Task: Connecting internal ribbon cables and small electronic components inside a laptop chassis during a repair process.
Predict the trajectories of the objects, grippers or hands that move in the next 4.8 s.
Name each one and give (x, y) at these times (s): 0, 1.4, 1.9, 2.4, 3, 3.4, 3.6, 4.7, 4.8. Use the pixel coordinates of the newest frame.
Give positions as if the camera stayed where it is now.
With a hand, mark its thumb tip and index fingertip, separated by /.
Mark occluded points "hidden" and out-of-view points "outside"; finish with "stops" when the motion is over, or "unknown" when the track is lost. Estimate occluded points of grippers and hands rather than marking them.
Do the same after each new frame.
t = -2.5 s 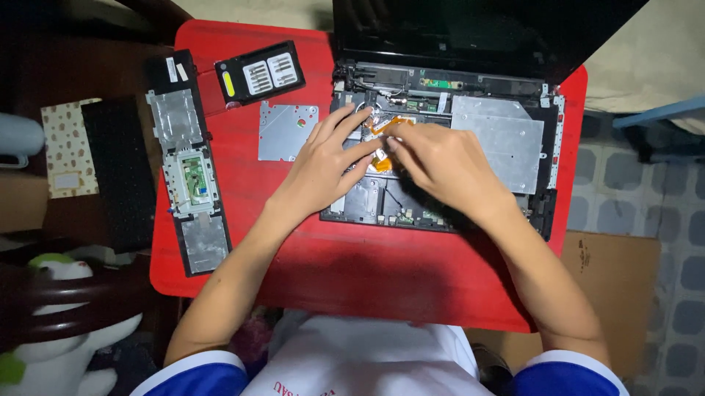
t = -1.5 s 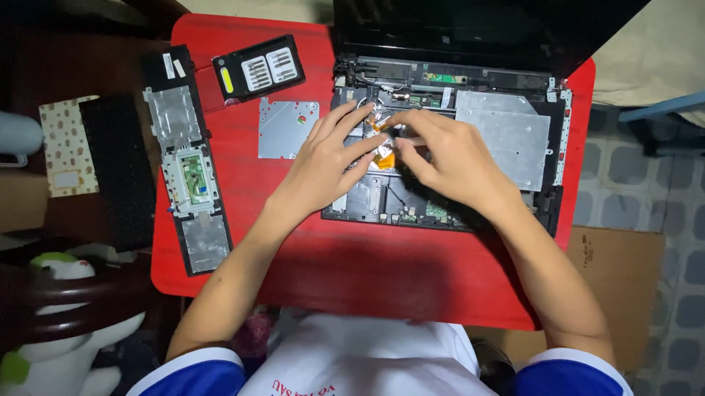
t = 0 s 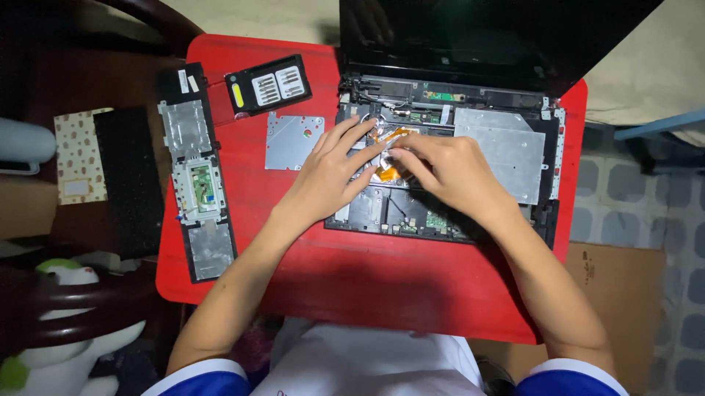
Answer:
small white-handled screwdriver: hidden (423, 146) (420, 150) (411, 154) (420, 151) (415, 151) (416, 151) hidden hidden
right hand: (399, 154)/(390, 147) (403, 144)/(398, 132) (407, 146)/(397, 139) (399, 157)/(390, 143) (403, 150)/(395, 135) (403, 154)/(394, 136) (405, 153)/(398, 134) (394, 157)/(386, 145) (394, 157)/(384, 143)

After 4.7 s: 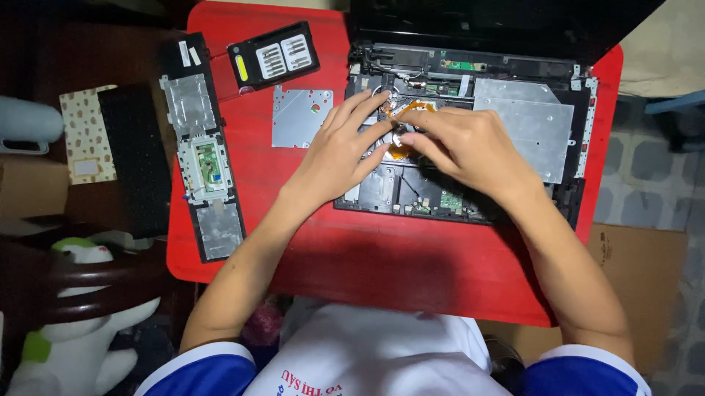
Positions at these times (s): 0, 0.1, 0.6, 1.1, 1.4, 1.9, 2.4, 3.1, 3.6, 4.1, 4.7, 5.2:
small white-handled screwdriver: hidden hidden (419, 138) (428, 133) (433, 130) (429, 133) (421, 135) (422, 137) (421, 133) (419, 133) hidden hidden
right hand: (409, 132)/(400, 120) (408, 132)/(398, 117) (407, 142)/(395, 122) (410, 134)/(402, 123) (413, 126)/(404, 113) (409, 130)/(400, 117) (405, 135)/(400, 117) (409, 141)/(394, 105) (410, 139)/(399, 111) (410, 140)/(398, 117) (413, 132)/(405, 123) (417, 131)/(408, 114)

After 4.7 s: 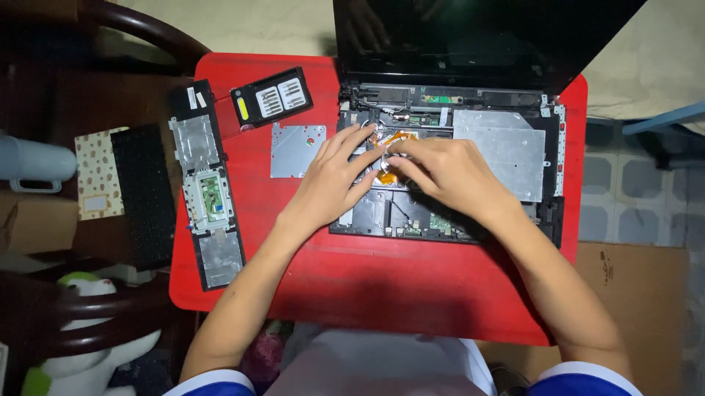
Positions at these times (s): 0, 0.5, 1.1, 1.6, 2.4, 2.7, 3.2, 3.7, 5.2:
right hand: (398, 160)/(391, 152) (402, 159)/(393, 144) (393, 162)/(380, 148) (395, 158)/(387, 147) (394, 150)/(382, 139) (396, 154)/(383, 143) (394, 153)/(384, 140) (395, 148)/(384, 139) (396, 155)/(383, 133)

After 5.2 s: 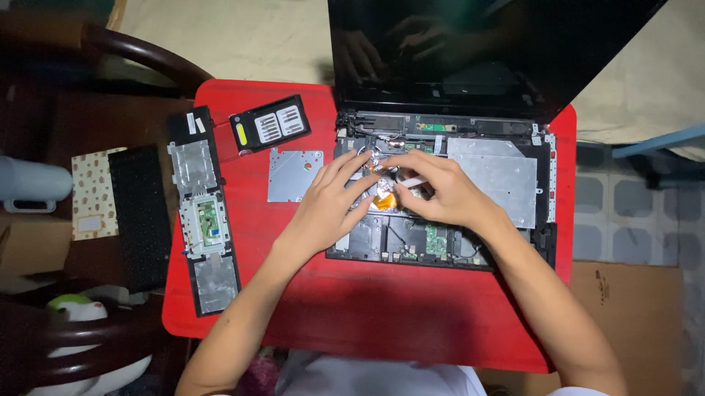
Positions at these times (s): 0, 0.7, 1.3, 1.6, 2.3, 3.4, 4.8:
right hand: (392, 184)/(379, 164) (387, 183)/(375, 168) (395, 181)/(386, 176) (390, 183)/(379, 173) (394, 182)/(384, 170) (386, 188)/(377, 179) (388, 185)/(381, 171)

